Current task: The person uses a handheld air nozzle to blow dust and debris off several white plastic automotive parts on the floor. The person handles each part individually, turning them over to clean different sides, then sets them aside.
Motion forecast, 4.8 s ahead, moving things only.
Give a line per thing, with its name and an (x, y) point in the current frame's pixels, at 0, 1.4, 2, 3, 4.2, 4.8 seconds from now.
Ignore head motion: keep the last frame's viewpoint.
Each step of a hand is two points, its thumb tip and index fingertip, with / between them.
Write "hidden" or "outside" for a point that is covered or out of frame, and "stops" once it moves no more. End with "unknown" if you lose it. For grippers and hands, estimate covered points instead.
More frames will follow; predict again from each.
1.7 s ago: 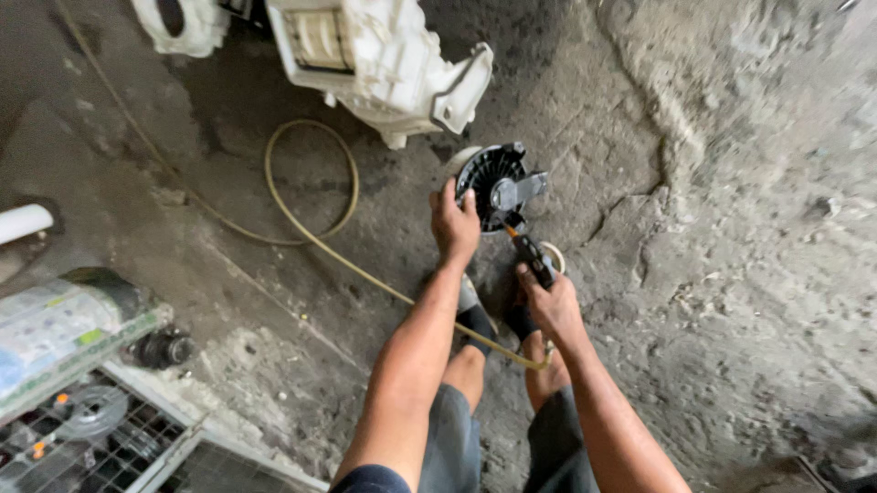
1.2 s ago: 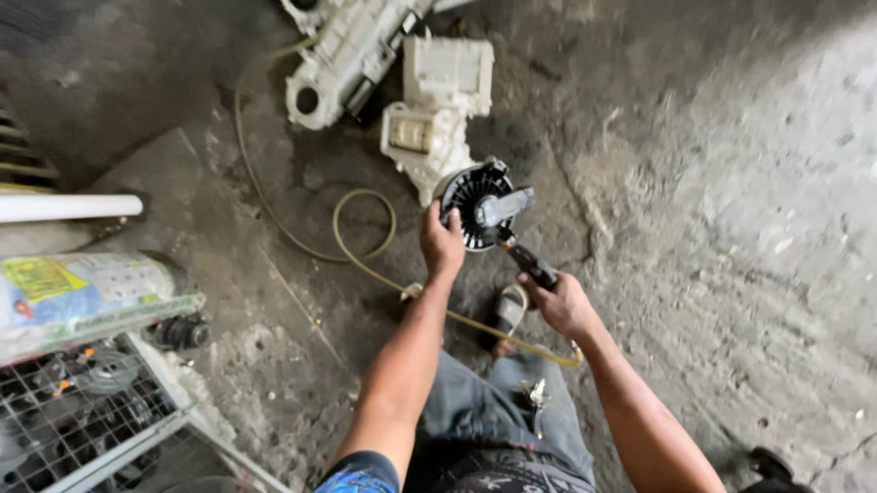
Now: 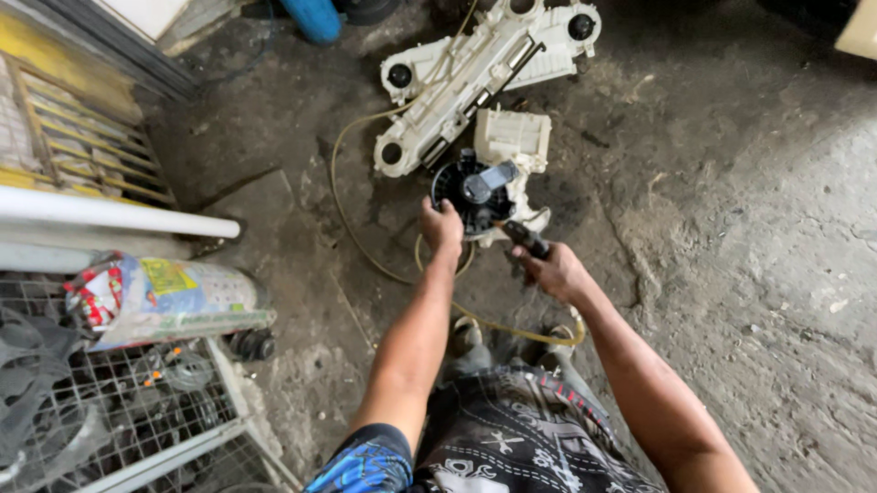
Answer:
black blower motor with white fan wheel: (473, 192) (482, 213) (478, 219) (446, 147) (421, 173) (449, 179)
black air blow gun with yellow hose: (526, 240) (538, 230) (522, 242) (536, 230) (553, 223) (560, 256)
left hand: (445, 199)/(428, 197) (457, 215)/(440, 206) (455, 219)/(438, 209) (416, 174)/(426, 170) (406, 189)/(422, 182) (427, 186)/(450, 179)
right hand: (513, 251)/(527, 268) (526, 241)/(538, 271) (514, 255)/(527, 275) (523, 247)/(535, 258) (540, 239)/(552, 260) (549, 272)/(560, 298)

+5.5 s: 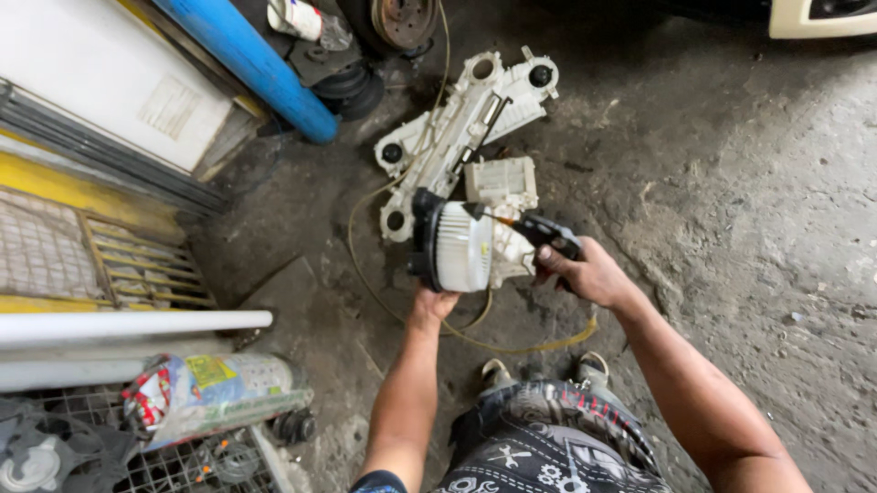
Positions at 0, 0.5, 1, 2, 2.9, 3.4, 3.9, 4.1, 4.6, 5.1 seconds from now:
black blower motor with white fan wheel: (451, 244) (469, 250) (473, 246) (469, 246) (467, 242) (477, 241) (474, 237) (464, 206) (463, 207) (460, 230)
black air blow gun with yellow hose: (548, 236) (553, 224) (555, 220) (554, 221) (564, 217) (556, 235) (580, 225) (564, 271) (538, 300) (597, 266)
left hand: (430, 254)/(450, 245) (449, 261)/(462, 246) (443, 248)/(468, 245) (441, 248)/(465, 243) (439, 245)/(462, 242) (447, 243)/(467, 239) (449, 247)/(461, 242) (448, 241)/(453, 241) (451, 237)/(456, 237) (444, 237)/(462, 235)
right hand: (539, 251)/(540, 269) (546, 224)/(543, 253) (552, 220)/(543, 248) (550, 222)/(544, 250) (557, 221)/(553, 243) (548, 249)/(558, 271) (567, 237)/(579, 266) (554, 286)/(572, 298) (529, 315)/(540, 319) (585, 282)/(593, 302)

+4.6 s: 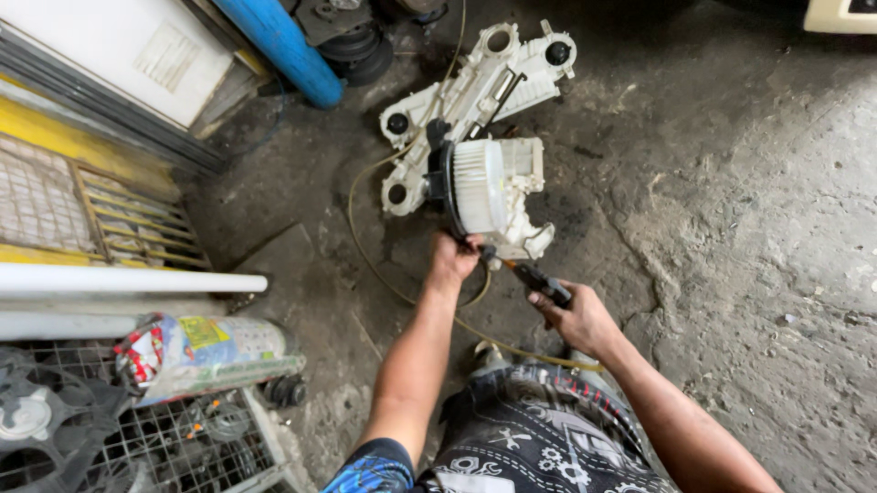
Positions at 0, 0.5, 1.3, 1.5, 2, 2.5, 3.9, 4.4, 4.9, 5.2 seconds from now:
black blower motor with white fan wheel: (467, 186) (467, 209) (471, 230) (468, 235) (455, 241) (454, 251) (486, 236) (510, 249) (571, 237) (621, 219)
black air blow gun with yellow hose: (543, 283) (606, 251) (626, 220) (608, 230) (578, 218) (571, 224) (551, 285) (579, 309) (651, 292) (741, 265)
left hand: (454, 217)/(459, 217) (448, 216)/(467, 215) (437, 227)/(457, 222) (425, 222)/(443, 220) (418, 228)/(435, 225) (425, 232)/(440, 228) (461, 224)/(452, 223) (485, 247)/(473, 248) (538, 239)/(523, 239) (588, 234)/(572, 231)
right hand: (533, 298)/(543, 303) (593, 266)/(599, 288) (610, 236)/(621, 263) (597, 250)/(614, 266) (567, 242)/(594, 264) (562, 249)/(590, 271) (543, 302)/(553, 303) (571, 327)/(598, 353) (641, 303)/(650, 315) (731, 271)/(725, 278)

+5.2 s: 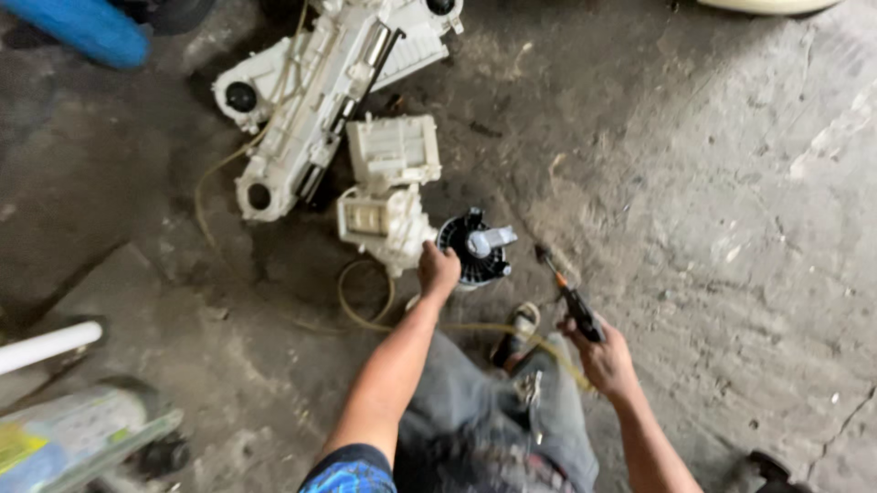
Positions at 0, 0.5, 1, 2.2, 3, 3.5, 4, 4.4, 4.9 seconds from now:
black blower motor with white fan wheel: (473, 248) (536, 190) (595, 199) (557, 207) stops
black air blow gun with yellow hose: (580, 312) (584, 257) (605, 237) (456, 255) (403, 235) (370, 232) (378, 181) (364, 232) (384, 245)
white plastic blower housing with air flap: (385, 226) (385, 226) (385, 226) (375, 257) (286, 222) (224, 180) (228, 170) (252, 169) (226, 155)
left hand: (450, 249)/(434, 246) (519, 213)/(499, 204) (590, 216)/(579, 207) (395, 276)/(396, 275) (294, 260)/(291, 245) (233, 227)/(226, 223) (213, 219)/(209, 208) (212, 202)/(216, 190) (195, 192)/(200, 177)
right hand: (569, 323)/(567, 323) (574, 263)/(568, 269) (594, 237)/(588, 246) (450, 265)/(462, 275) (398, 252)/(425, 261) (365, 254)/(391, 257) (373, 206)/(398, 213) (353, 255)/(379, 251) (377, 263)/(400, 259)

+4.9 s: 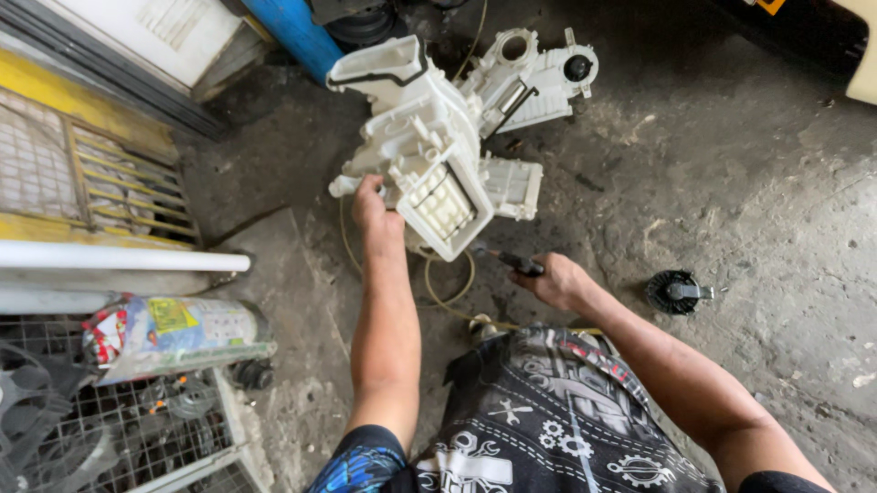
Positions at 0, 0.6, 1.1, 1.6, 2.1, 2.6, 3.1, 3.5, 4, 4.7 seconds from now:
black air blow gun with yellow hose: (519, 263) (542, 253) (535, 237) (539, 243) (555, 236) (602, 209) (579, 217) (589, 209) (557, 252) (576, 213)
white plastic blower housing with air flap: (418, 153) (419, 155) (412, 171) (414, 178) (433, 174) (442, 182) (442, 211) (430, 227) (455, 199) (473, 218)
left hand: (378, 176)/(382, 167) (375, 183)/(375, 168) (368, 205)/(371, 191) (378, 216)/(367, 200) (384, 217)/(364, 189) (386, 228)/(374, 197) (391, 245)/(389, 221) (395, 251)/(396, 229) (422, 232)/(436, 220) (436, 251)/(455, 246)
right hand: (509, 276)/(528, 280) (532, 265)/(541, 272) (524, 251)/(535, 255) (526, 255)/(538, 252) (543, 246)/(560, 257) (586, 222)/(599, 245) (566, 230)/(588, 255) (575, 225)/(591, 245) (548, 269)/(548, 274) (560, 225)/(576, 253)

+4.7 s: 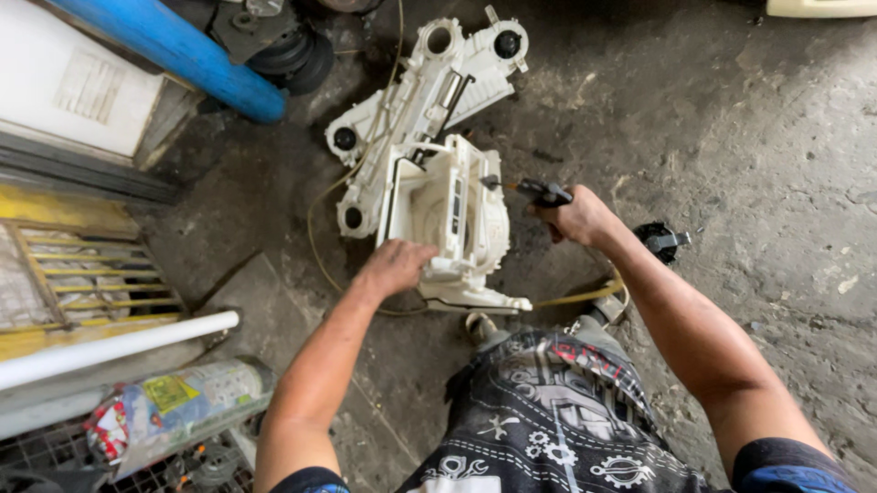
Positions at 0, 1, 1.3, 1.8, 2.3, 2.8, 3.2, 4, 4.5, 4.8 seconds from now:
black air blow gun with yellow hose: (544, 193) (483, 216) (482, 230) (538, 253) (564, 244) (522, 229) (534, 190) (543, 239) (549, 255) (546, 254)
white plastic blower housing with air flap: (443, 223) (452, 224) (463, 225) (439, 211) (456, 202) (480, 202) (474, 218) (479, 212) (435, 200) (428, 212)
left hand: (416, 262)/(435, 252) (432, 268)/(445, 262) (441, 272)/(456, 270) (420, 226)/(415, 211) (435, 211)/(423, 196) (470, 206)/(463, 196) (491, 240)/(472, 221) (460, 188)/(451, 202) (390, 185)/(387, 197) (373, 203)/(377, 203)
right hand: (531, 209)/(553, 232) (479, 230)/(501, 234) (480, 250)/(501, 256) (533, 271)/(538, 273) (543, 265)/(553, 261) (519, 246)/(524, 210) (526, 218)/(536, 164) (539, 252)/(539, 240) (547, 270)/(546, 252) (541, 271)/(542, 249)

